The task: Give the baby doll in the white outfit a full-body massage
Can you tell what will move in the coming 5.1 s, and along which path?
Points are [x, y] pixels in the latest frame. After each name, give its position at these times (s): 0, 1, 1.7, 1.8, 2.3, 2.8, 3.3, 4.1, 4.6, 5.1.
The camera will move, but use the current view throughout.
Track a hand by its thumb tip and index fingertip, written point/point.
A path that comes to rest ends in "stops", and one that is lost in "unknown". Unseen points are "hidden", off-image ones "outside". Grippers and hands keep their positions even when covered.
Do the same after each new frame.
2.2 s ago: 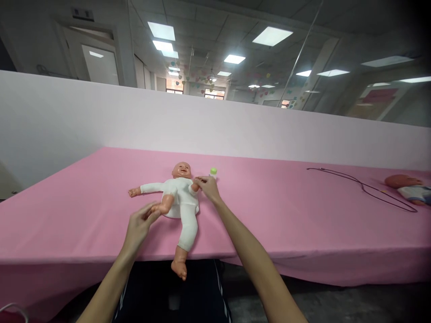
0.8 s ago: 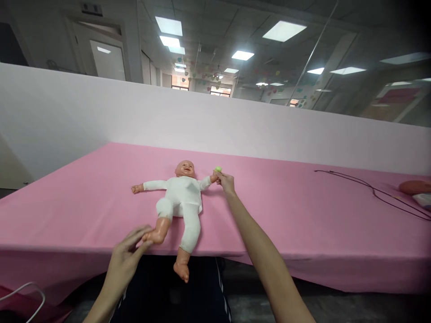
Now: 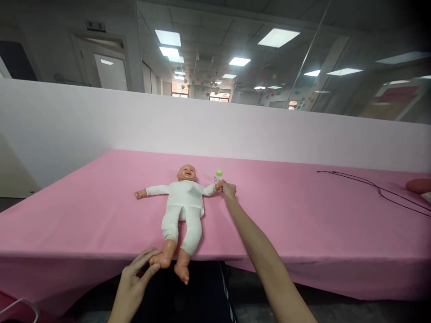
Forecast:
left hand: [160, 260]/[160, 251] [157, 234]/[157, 226] [149, 257]/[150, 248] [149, 256]/[150, 247] [173, 196]/[173, 193] [152, 246]/[153, 238] [162, 213]/[162, 208] [164, 210]/[164, 206] [164, 269]/[165, 261] [155, 190]/[153, 189]
right hand: [216, 177]/[217, 183] [218, 175]/[219, 182] [223, 179]/[226, 187] [223, 179]/[226, 187] [190, 189]/[190, 194] unknown

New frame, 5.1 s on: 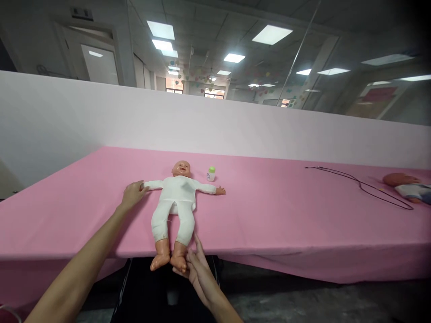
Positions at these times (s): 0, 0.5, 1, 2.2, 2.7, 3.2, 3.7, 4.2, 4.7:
left hand: [148, 187]/[146, 187] [145, 187]/[141, 189] [169, 174]/[168, 171] [164, 176]/[163, 181] [172, 180]/[171, 180] [146, 174]/[148, 180] [173, 181]/[172, 180] [165, 176]/[164, 177] [150, 174]/[151, 181]
right hand: [191, 250]/[193, 230] [218, 234]/[216, 225] [191, 200]/[190, 194] [179, 222]/[180, 212] [187, 208]/[187, 201] [194, 255]/[196, 240] [189, 204]/[191, 197] [190, 214]/[192, 205] [189, 252]/[190, 237]

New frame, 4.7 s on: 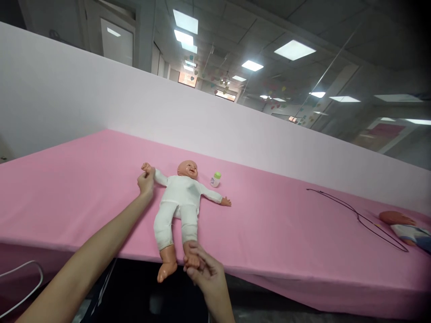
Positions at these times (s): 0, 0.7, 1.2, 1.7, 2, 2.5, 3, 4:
left hand: [154, 168]/[153, 175] [159, 169]/[157, 176] [180, 186]/[177, 183] [153, 168]/[152, 175] [180, 188]/[180, 186] [154, 167]/[153, 173] [171, 174]/[168, 178] unknown
right hand: [188, 267]/[190, 248] [184, 252]/[186, 236] [187, 206]/[188, 197] [187, 273]/[189, 253] [187, 206]/[189, 198] [191, 266]/[193, 249] [192, 228]/[193, 217] [195, 282]/[190, 265]

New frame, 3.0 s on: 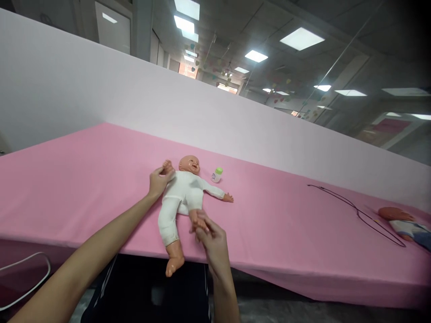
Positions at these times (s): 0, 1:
right hand: [194, 226]/[195, 214] [197, 279]/[191, 262]

